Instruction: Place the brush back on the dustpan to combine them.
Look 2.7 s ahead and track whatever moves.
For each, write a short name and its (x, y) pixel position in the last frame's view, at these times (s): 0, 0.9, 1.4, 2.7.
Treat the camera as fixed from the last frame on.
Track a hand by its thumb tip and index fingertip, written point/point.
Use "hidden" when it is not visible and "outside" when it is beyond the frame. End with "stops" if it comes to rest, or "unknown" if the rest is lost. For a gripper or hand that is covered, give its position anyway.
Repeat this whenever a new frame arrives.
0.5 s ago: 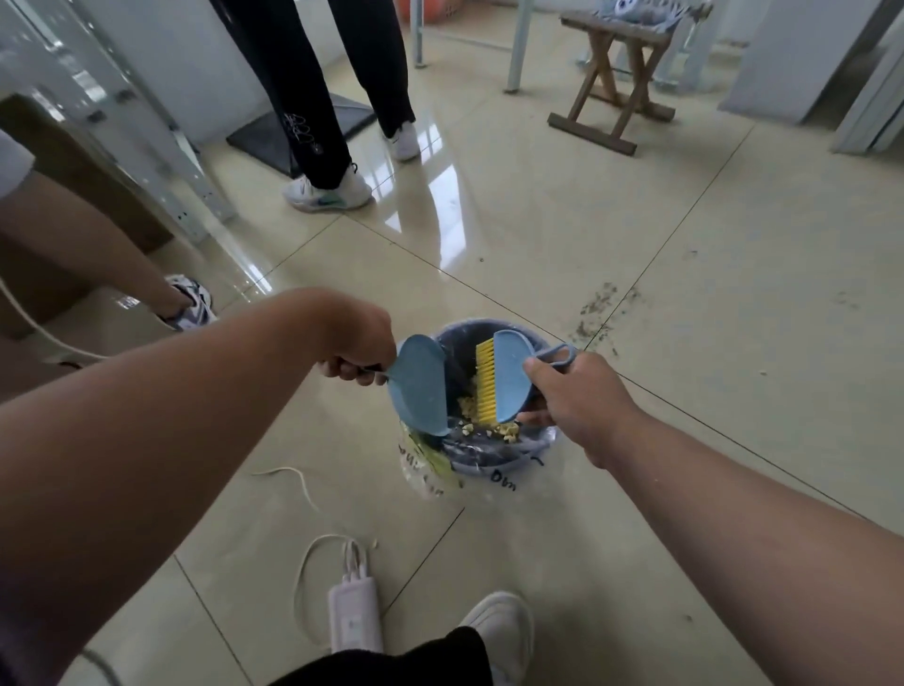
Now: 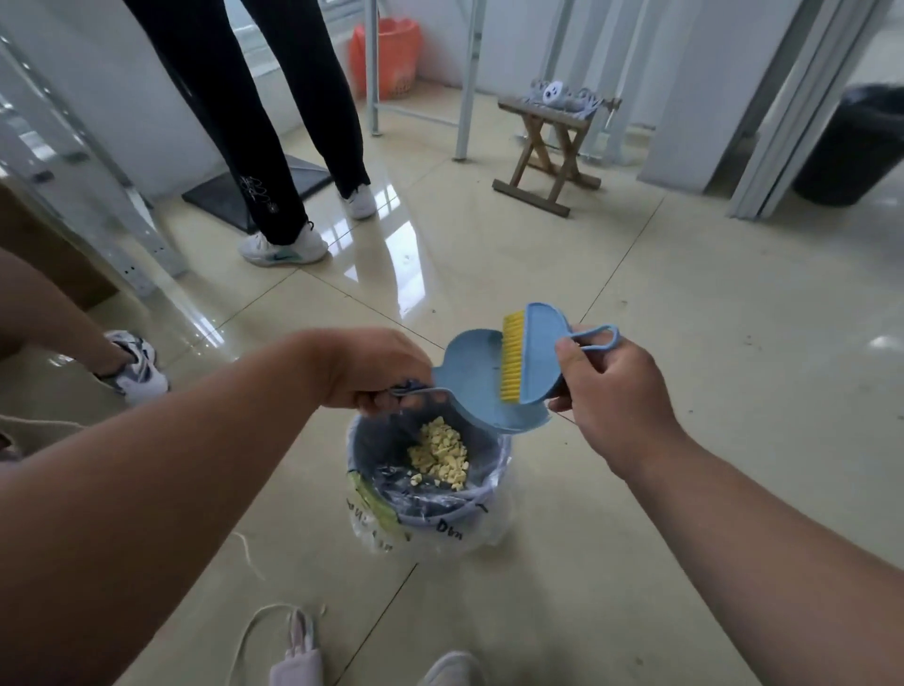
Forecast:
small blue dustpan: (483, 382) (572, 384) (622, 423) (741, 599)
blue hand brush with yellow bristles: (535, 354) (560, 393) (620, 430) (740, 603)
left hand: (423, 388)/(421, 400) (525, 398)/(523, 437) (576, 478)/(593, 478) (699, 604)/(704, 613)
right hand: (567, 338)/(553, 352) (537, 418)/(543, 430) (669, 462)/(701, 447) (787, 644)/(774, 629)

